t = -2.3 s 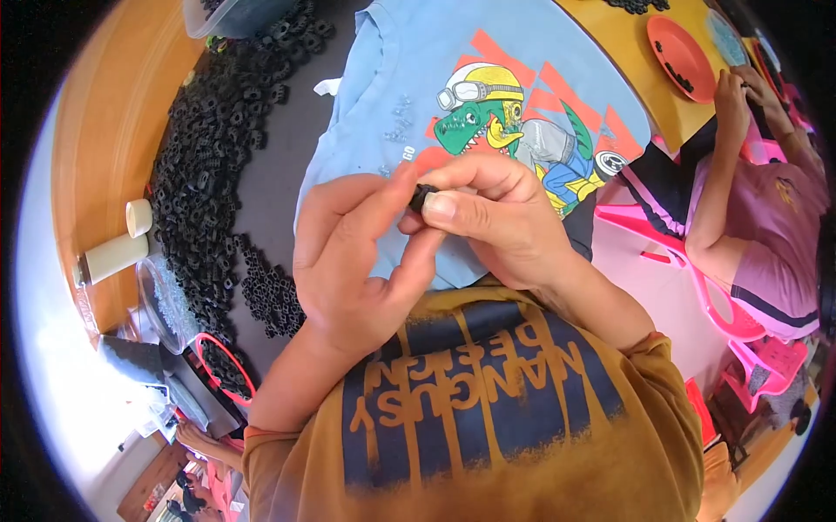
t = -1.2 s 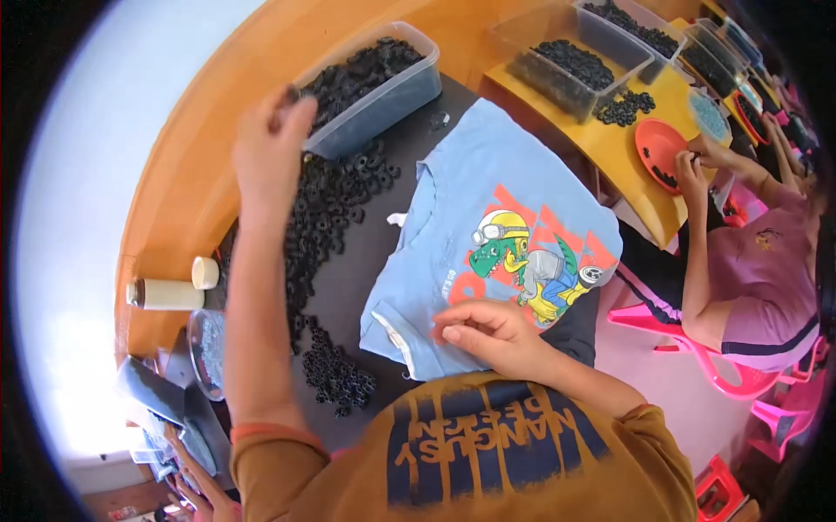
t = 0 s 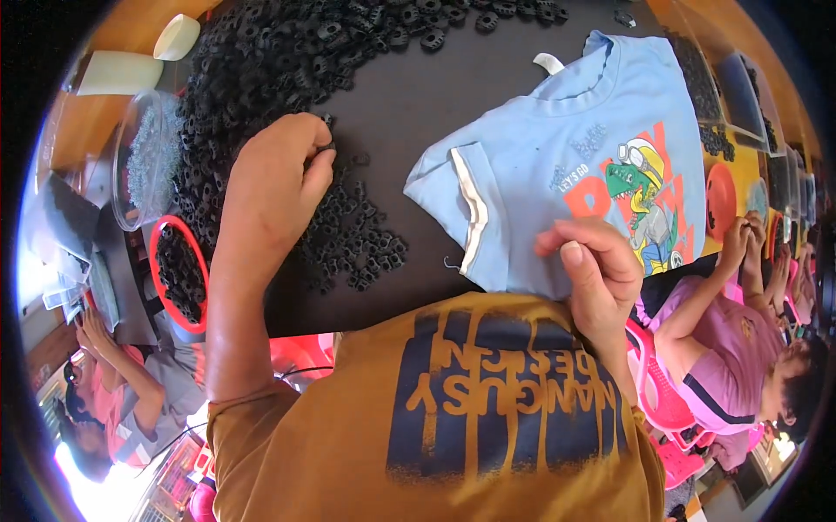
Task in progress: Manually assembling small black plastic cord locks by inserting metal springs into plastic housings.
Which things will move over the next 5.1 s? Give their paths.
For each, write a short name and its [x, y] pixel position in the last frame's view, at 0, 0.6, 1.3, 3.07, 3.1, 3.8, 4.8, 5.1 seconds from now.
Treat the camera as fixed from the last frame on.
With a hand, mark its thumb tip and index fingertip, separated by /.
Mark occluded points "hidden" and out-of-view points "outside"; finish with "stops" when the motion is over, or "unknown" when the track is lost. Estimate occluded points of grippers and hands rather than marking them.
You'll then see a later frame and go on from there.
black cord lock housing: hidden [353, 129] hidden [556, 247] [555, 244] [564, 240] [574, 243] [576, 244]
left hand: [325, 155]/[320, 142] [335, 87]/[378, 82] [564, 168]/[574, 147] [557, 147]/[552, 135] [555, 149]/[550, 137] [544, 148]/[548, 139] [573, 217]/[574, 212] [570, 232]/[579, 214]
right hand: [565, 251]/[559, 230] [557, 257]/[550, 240] [546, 293]/[544, 293] [551, 265]/[556, 241] [552, 264]/[555, 239] [553, 257]/[563, 227] [557, 260]/[572, 233] [560, 255]/[569, 236]

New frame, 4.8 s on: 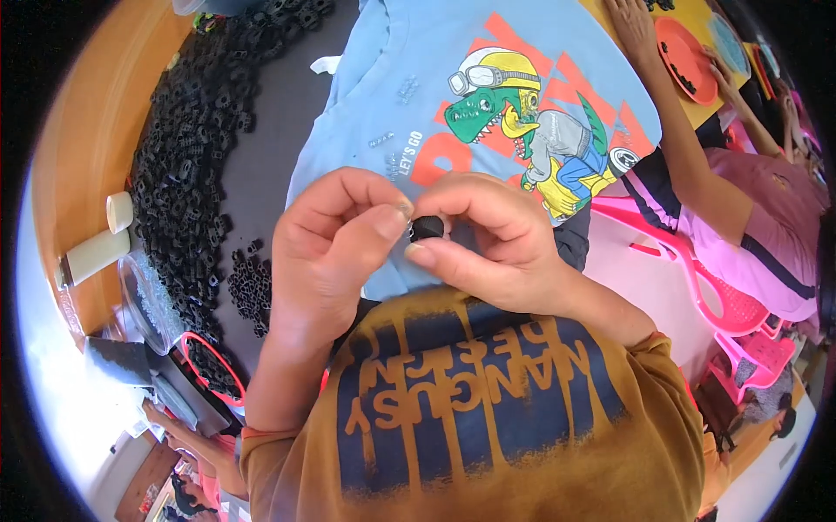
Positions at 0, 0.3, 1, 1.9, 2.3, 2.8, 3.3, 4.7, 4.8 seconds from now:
black cord lock housing: [427, 228] [431, 228] [410, 234] [414, 232] [419, 225] [421, 224] [419, 237] [426, 223] [424, 227]
small metal spring: [408, 227] [414, 213] [390, 236] [407, 232] [414, 225] [416, 223] hidden hidden hidden
small black cord lock plunger: hidden [356, 234] [331, 264] [334, 229] [373, 228] [372, 223] [395, 234] hidden hidden
left hand: [390, 212]/[394, 204] [404, 225]/[406, 200] [386, 251]/[376, 232] [343, 246]/[363, 182] [373, 247]/[367, 157] [373, 238]/[370, 209] [375, 242]/[394, 213] [415, 237]/[410, 194] [417, 239]/[409, 195]
right hand: [419, 256]/[414, 221] [415, 250]/[417, 225] [438, 231]/[393, 217] [420, 252]/[401, 233] [426, 243]/[405, 219] [428, 246]/[404, 215] [417, 258]/[408, 229] [436, 241]/[410, 219] [440, 239]/[409, 219]

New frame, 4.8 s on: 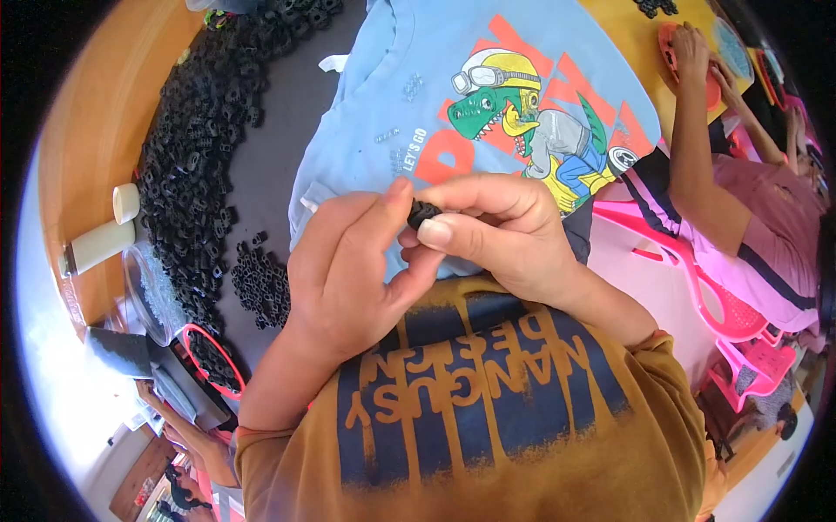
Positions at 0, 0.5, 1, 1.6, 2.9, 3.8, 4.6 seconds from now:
black cord lock housing: hidden hidden hidden hidden [229, 202] [408, 228] [432, 191]
left hand: [416, 227]/[408, 180] [408, 226]/[402, 173] outside [236, 249]/[233, 233] [232, 216]/[224, 204] [348, 162]/[352, 147] [361, 153]/[353, 145]
right hand: [438, 225]/[408, 206] [436, 207]/[409, 204] [424, 239]/[402, 225] [428, 230]/[406, 216] [432, 234]/[411, 222] [418, 249]/[402, 224] [448, 206]/[412, 186]

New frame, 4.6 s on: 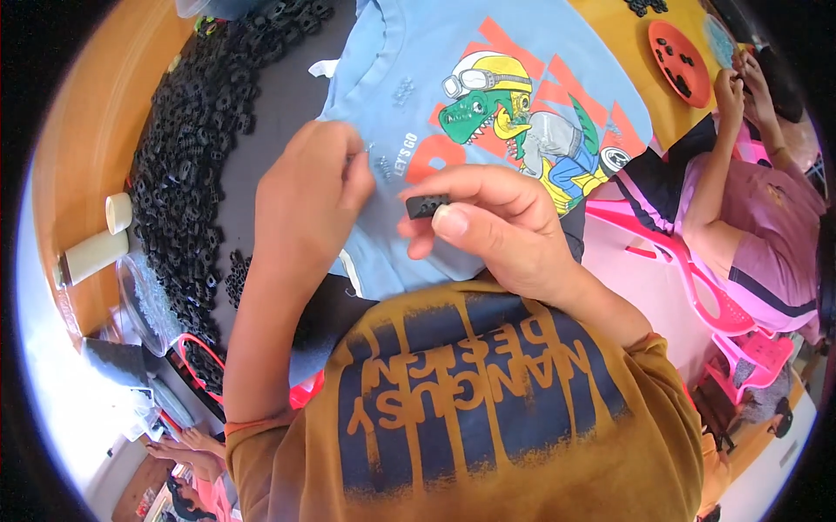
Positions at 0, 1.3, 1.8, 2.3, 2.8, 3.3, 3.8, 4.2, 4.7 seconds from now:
black cord lock housing: [427, 205] [408, 217] [427, 212] [409, 233] [402, 244] [405, 242] [399, 246] [400, 241] [400, 235]
small metal spring: hidden [374, 208] [390, 223] [402, 234] [408, 238] [413, 242] [399, 246] [402, 241] [405, 235]
left hand: [355, 164]/[347, 157] [373, 214]/[375, 205] [383, 232]/[385, 224] [386, 250]/[386, 233] [382, 269]/[375, 270] [400, 268]/[390, 242] [414, 257]/[380, 253] [402, 252]/[382, 245] [310, 250]/[322, 207]
right hand: [444, 220]/[407, 200] [418, 235]/[397, 211] [415, 241]/[403, 205] [408, 246]/[403, 229] [406, 252]/[405, 237] [406, 255]/[402, 238] [403, 260]/[412, 246] [403, 259]/[404, 243] [399, 248]/[393, 228]

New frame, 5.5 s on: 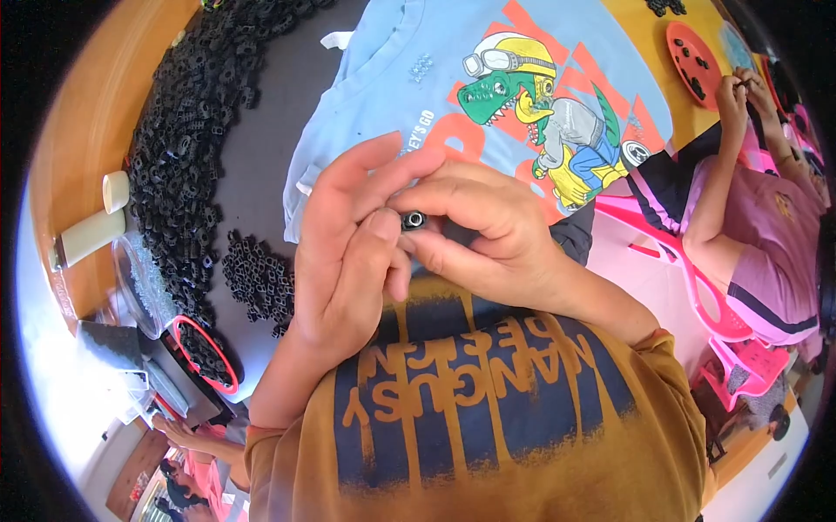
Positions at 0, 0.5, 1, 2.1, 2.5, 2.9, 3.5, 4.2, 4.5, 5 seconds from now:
black cord lock housing: [413, 221] [431, 230] [435, 212] [413, 209] [414, 213] [418, 215] [424, 192] [425, 206] [406, 180] hidden
small metal spring: [414, 219] [429, 228] [440, 212] hidden hidden hidden hidden hidden hidden hidden
small black cord lock plunger: [362, 230] [400, 236] [395, 212] [395, 210] [395, 212] hidden hidden hidden hidden hidden
left hand: [375, 211]/[383, 147] [370, 202]/[400, 138] [379, 226]/[382, 199] [375, 219]/[383, 195] [373, 215]/[387, 195] [380, 219]/[412, 192] [408, 223]/[418, 161] [416, 220]/[417, 173] [396, 185]/[388, 132] outside
right hand: [410, 240]/[403, 214] [413, 249]/[420, 231] [424, 232]/[414, 205] [417, 230]/[403, 197] [416, 234]/[409, 208] [422, 230]/[414, 212] [443, 213]/[413, 191] [437, 215]/[408, 221] [438, 210]/[409, 192] [426, 228]/[406, 213]

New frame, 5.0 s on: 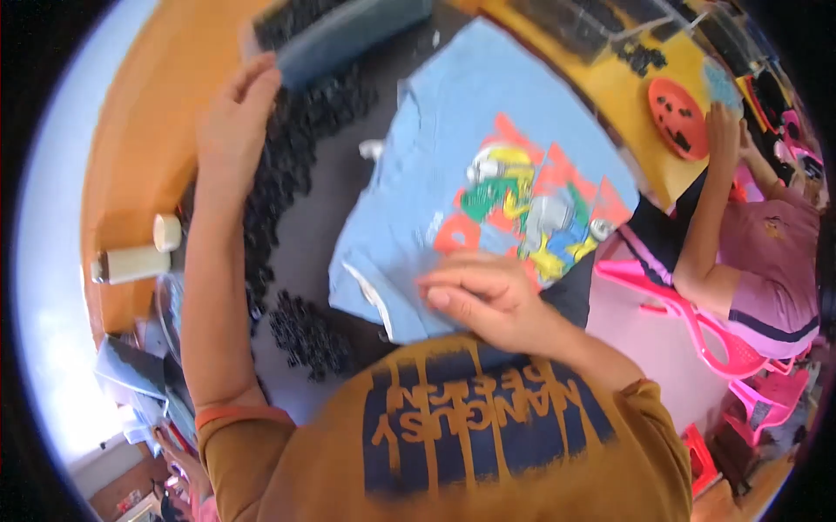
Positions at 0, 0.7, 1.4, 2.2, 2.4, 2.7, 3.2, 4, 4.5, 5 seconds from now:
small metal spring: hidden hidden [390, 262] [433, 291] [446, 273] [381, 251] [291, 222] hidden hidden hidden
black cord lock housing: hidden hidden hidden hidden hidden hidden hidden [412, 264] [440, 288] [446, 286]
left hand: [274, 72]/[276, 62] [415, 237]/[416, 217] [381, 275]/[381, 257] [420, 301]/[423, 276] [410, 275]/[413, 244] [440, 293]/[447, 270] [279, 209]/[291, 194] [395, 270]/[406, 268] [420, 294]/[432, 292] [399, 287]/[416, 270]
right hand: [438, 301]/[424, 290] [440, 350]/[457, 349] [442, 332]/[452, 331] [443, 303]/[442, 292] [448, 288]/[445, 280] [449, 288]/[442, 281] [444, 295]/[435, 285] [441, 296]/[429, 261] [440, 305]/[433, 275] [452, 302]/[440, 276]

